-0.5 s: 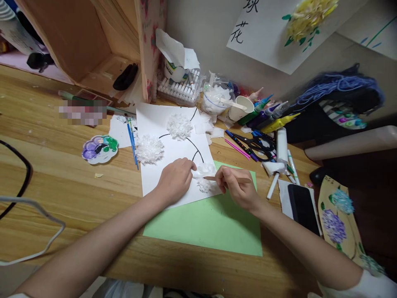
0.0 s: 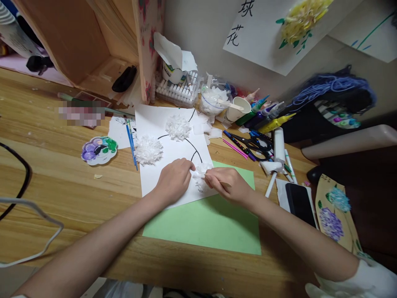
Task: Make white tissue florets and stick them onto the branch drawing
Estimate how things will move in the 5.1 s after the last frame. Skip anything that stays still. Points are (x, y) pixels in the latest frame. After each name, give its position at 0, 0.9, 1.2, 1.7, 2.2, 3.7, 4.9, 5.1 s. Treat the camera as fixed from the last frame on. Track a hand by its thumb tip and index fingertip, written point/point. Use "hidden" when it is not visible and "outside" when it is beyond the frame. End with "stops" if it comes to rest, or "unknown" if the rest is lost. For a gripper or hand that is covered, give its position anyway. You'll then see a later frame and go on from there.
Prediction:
wooden craft stick: (217, 179) (214, 169) (258, 159) (223, 129) (235, 138) (221, 160) (220, 172) (216, 172)
small white tissue piece: hidden hidden hidden (208, 132) (214, 137) (199, 167) (201, 170) (200, 170)
left hand: (187, 170)/(194, 171) (187, 170)/(194, 171) (186, 170)/(193, 171) (184, 170)/(193, 171) (189, 164)/(194, 166) (196, 161)/(192, 166) (196, 172)/(194, 175) (196, 173)/(194, 175)
right hand: (207, 177)/(214, 190) (204, 159)/(213, 179) (240, 144)/(229, 163) (210, 131)/(215, 130) (224, 142)/(226, 141) (208, 165)/(212, 163) (210, 160)/(214, 180) (205, 162)/(214, 182)

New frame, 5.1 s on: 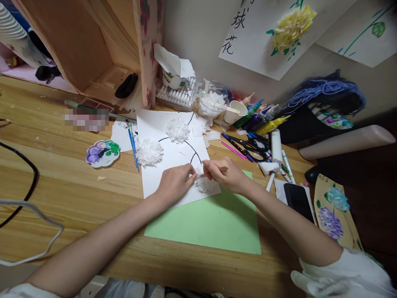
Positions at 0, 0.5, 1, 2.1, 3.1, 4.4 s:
wooden craft stick: (215, 172) (215, 176) (231, 164) (214, 149) (234, 154) (262, 180)
white sheet with branch drawing and tissue flowers: (176, 156) (176, 156) (176, 156) (176, 156) (176, 156) (195, 186)
left hand: (196, 174)/(194, 176) (196, 176)/(196, 177) (194, 171)/(194, 176) (185, 151)/(181, 152) (182, 149)/(177, 148) (152, 193)/(148, 195)
right hand: (203, 163)/(212, 182) (206, 166)/(213, 183) (227, 150)/(224, 171) (209, 155)/(208, 155) (224, 158)/(226, 159) (249, 178)/(257, 179)

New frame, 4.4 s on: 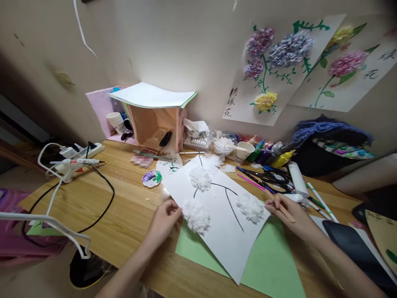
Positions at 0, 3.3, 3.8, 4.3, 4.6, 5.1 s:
small white tissue piece: hidden (169, 185) (176, 182) (203, 179) (205, 179) (206, 181)
left hand: (184, 208)/(181, 211) (166, 191)/(166, 189) (175, 188)/(174, 190) (199, 177)/(196, 177) (205, 176)/(202, 178) (206, 179)/(202, 178)

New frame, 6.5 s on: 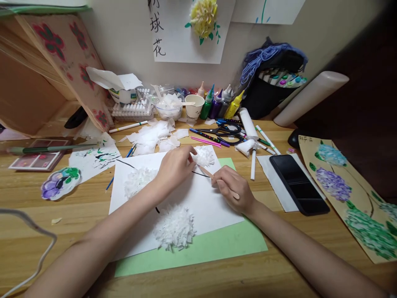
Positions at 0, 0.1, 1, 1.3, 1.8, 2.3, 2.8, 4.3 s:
wooden craft stick: (217, 180) (218, 181) (214, 155) (207, 162) (209, 156) (208, 157) (218, 154) (209, 162)
small white tissue piece: hidden hidden hidden hidden hidden hidden (168, 164) (195, 157)
left hand: (192, 162)/(194, 156) (187, 166)/(186, 159) (179, 174)/(179, 163) (179, 174)/(180, 164) (179, 174)/(180, 164) (179, 174)/(180, 164) (164, 172)/(164, 170) (191, 163)/(190, 164)
right hand: (218, 181)/(214, 188) (217, 180)/(214, 188) (211, 138)/(211, 160) (197, 150)/(204, 169) (206, 142)/(205, 162) (202, 142)/(206, 162) (215, 132)/(215, 159) (197, 151)/(207, 169)

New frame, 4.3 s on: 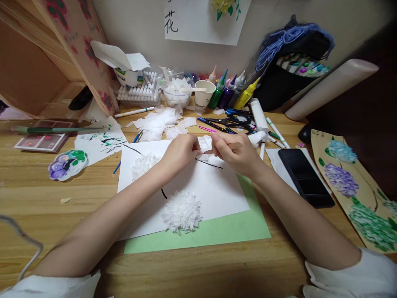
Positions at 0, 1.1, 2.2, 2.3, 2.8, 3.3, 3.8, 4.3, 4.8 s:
wooden craft stick: (222, 149) (219, 147) (242, 138) (254, 136) (243, 140) (218, 153) (221, 150) (223, 146) (226, 143)
small white tissue piece: hidden hidden (173, 133) (173, 132) (213, 156) (209, 148) (206, 149) (207, 148) (211, 148)
left hand: (199, 151)/(198, 152) (193, 162)/(189, 158) (169, 138)/(166, 139) (169, 136)/(166, 136) (208, 158)/(206, 159) (204, 155)/(202, 155) (198, 164)/(193, 163) stops
right hand: (211, 136)/(218, 157) (211, 133)/(217, 155) (240, 116)/(233, 144) (242, 114)/(234, 143) (243, 117)/(243, 147) (214, 142)/(219, 157) (209, 141)/(216, 155) (210, 141)/(219, 156) (215, 127)/(221, 151)

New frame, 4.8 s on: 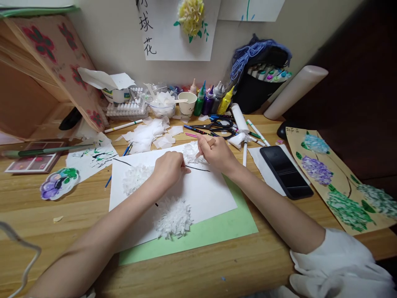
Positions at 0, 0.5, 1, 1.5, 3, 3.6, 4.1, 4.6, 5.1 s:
wooden craft stick: (206, 149) (218, 155) (218, 165) (209, 161) (222, 162) (228, 164) (231, 163) (246, 169) (226, 169)
small white tissue piece: hidden hidden hidden hidden hidden (166, 140) (172, 131) (205, 160) (199, 159)
left hand: (187, 169)/(182, 169) (186, 169)/(182, 169) (186, 169)/(182, 169) (186, 169)/(182, 169) (186, 169)/(182, 169) (161, 136)/(158, 140) (168, 129)/(165, 133) (204, 154)/(199, 159) (197, 154)/(194, 156)
right hand: (194, 136)/(203, 156) (222, 142)/(223, 161) (209, 158)/(214, 172) (199, 154)/(204, 165) (222, 154)/(220, 169) (232, 155)/(224, 171) (235, 154)/(226, 170) (252, 160)/(241, 175) (222, 162)/(223, 174)

